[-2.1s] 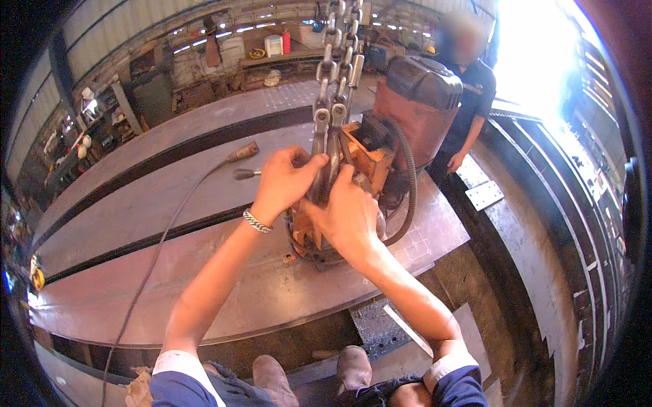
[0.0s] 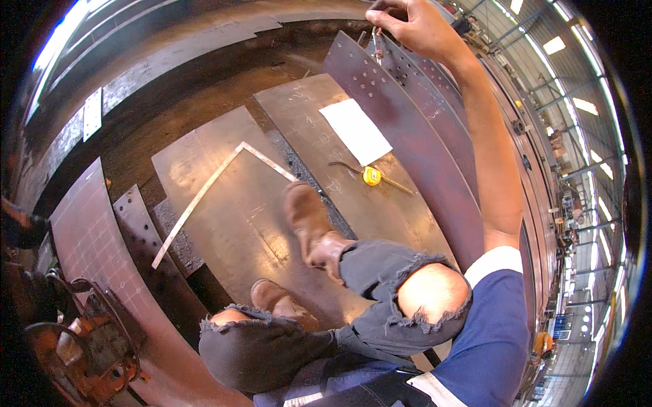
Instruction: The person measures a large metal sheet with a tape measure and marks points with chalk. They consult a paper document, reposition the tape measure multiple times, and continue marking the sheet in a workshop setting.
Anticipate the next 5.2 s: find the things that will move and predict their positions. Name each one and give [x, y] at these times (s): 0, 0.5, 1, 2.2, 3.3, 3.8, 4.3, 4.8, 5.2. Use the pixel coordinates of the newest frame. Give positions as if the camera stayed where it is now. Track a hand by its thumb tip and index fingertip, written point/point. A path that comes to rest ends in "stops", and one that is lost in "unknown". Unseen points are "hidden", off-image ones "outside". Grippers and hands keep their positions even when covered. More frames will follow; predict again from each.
metal chain with hook: hidden hidden hidden [83, 208] [441, 45] [410, 38] stops
white paper document: [357, 131] [357, 131] [357, 131] [357, 131] [348, 131] [355, 124] [332, 155] [299, 154] [235, 241]
white chalk stick: hidden hidden [373, 177] [386, 160] hidden hidden hidden hidden hidden
right hand: [369, 28]/[362, 10] [389, 137]/[390, 135] [376, 178]/[379, 177] [386, 148]/[385, 147] [371, 130]/[376, 133] [374, 132]/[375, 132] [367, 162]/[350, 156] [359, 165]/[354, 164] [364, 194]/[367, 172]

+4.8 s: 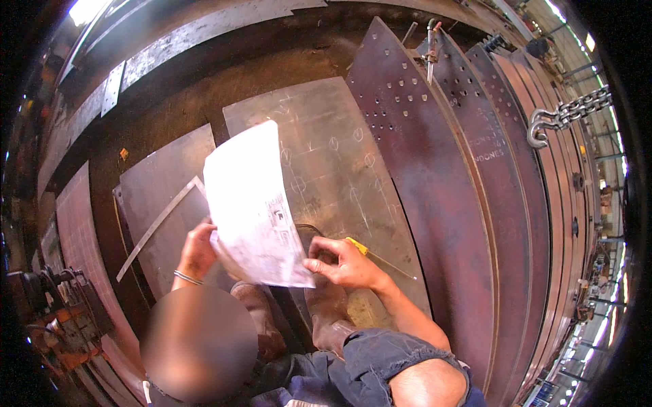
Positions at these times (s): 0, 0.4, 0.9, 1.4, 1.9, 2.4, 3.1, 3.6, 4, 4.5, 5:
white paper document: [255, 209] [198, 266] [197, 273] [197, 273] [200, 275] [196, 266] [190, 258] stops
yellow tape measure: [357, 246] [350, 251] [376, 192] [447, 87] [510, 130] [457, 88] [278, 126] [310, 166] [264, 170] [217, 156] [217, 147]
left hand: [214, 225]/[227, 217] [162, 260]/[165, 258] [168, 225]/[157, 216] [190, 189]/[185, 176] [193, 254]/[177, 245] [180, 252]/[165, 250] [243, 88]/[276, 95] [313, 175]/[306, 170] [268, 171]/[262, 158] [226, 157]/[221, 150] [225, 152]/[222, 146]
right hand: [306, 267]/[311, 253] [342, 268]/[359, 237] [370, 197]/[382, 191] [466, 74]/[444, 65] [540, 133]/[519, 113] [459, 64]/[442, 60] [256, 163]/[280, 96] [339, 111]/[339, 109] [360, 101]/[360, 100] [372, 105]/[374, 109] [366, 107]/[370, 106]

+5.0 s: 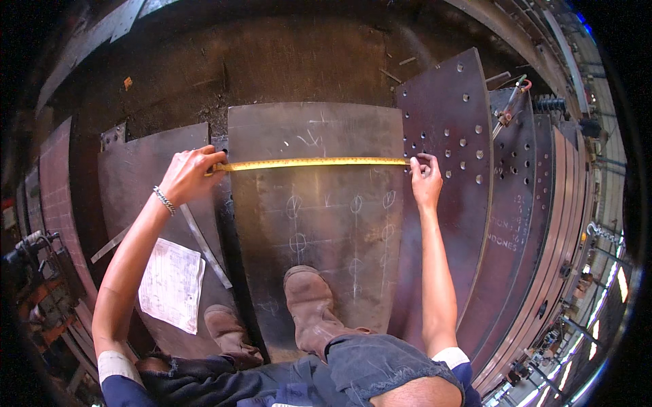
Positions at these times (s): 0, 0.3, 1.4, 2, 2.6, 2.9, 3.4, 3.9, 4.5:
yellow tape measure: [214, 168] [209, 171] [210, 171] [219, 172] [220, 172] [227, 171] [209, 172] stops
left hand: [223, 172]/[221, 162] [218, 176]/[217, 167] [219, 178]/[218, 167] [232, 176]/[240, 165] [233, 174]/[242, 166] [240, 174]/[247, 164] [219, 176]/[227, 167] [210, 177]/[218, 167] [213, 175]/[218, 167]
right hand: [412, 160]/[417, 158] [381, 172]/[381, 160] [393, 167]/[394, 160] [404, 169]/[407, 164] [366, 174]/[366, 162] [366, 172]/[366, 160] [369, 172]/[371, 162] stops

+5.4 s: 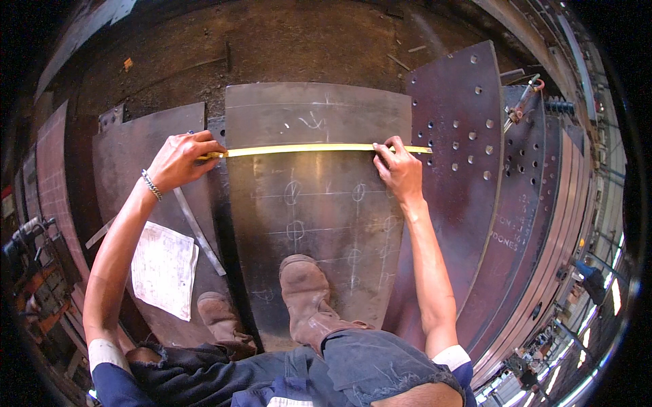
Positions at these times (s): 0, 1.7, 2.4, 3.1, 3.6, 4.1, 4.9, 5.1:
left hand: [214, 161]/[222, 151] [222, 158]/[233, 148] [219, 164]/[237, 153] [218, 159]/[237, 148] stops
right hand: [376, 157]/[377, 147] [363, 157]/[363, 146] [362, 161]/[363, 152] [363, 156]/[363, 145] [361, 155]/[362, 145] [414, 140]/[410, 132] [408, 140]/[403, 142] [410, 137]/[406, 145]

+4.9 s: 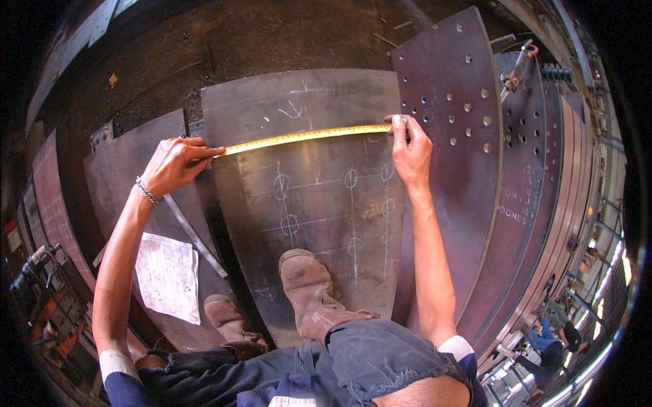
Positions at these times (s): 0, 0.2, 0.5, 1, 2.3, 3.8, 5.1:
white chalk stick: hidden [392, 135] [393, 131] [383, 114] stops
right hand: [397, 118]/[393, 122] [398, 115]/[396, 124] [402, 113]/[396, 126] [379, 106]/[383, 114] [374, 108]/[379, 117] stops

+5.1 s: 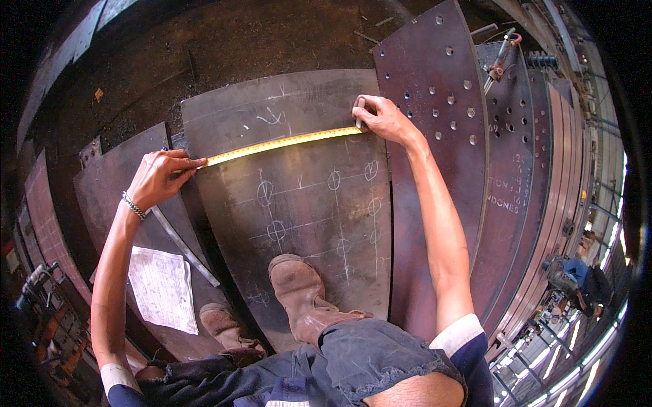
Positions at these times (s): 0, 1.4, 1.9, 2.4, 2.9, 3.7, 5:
right hand: [355, 110]/[359, 117] [354, 110]/[359, 117] [352, 104]/[357, 105] [361, 95]/[361, 104] [354, 109]/[361, 115] [355, 124]/[366, 117] [358, 106]/[359, 115]

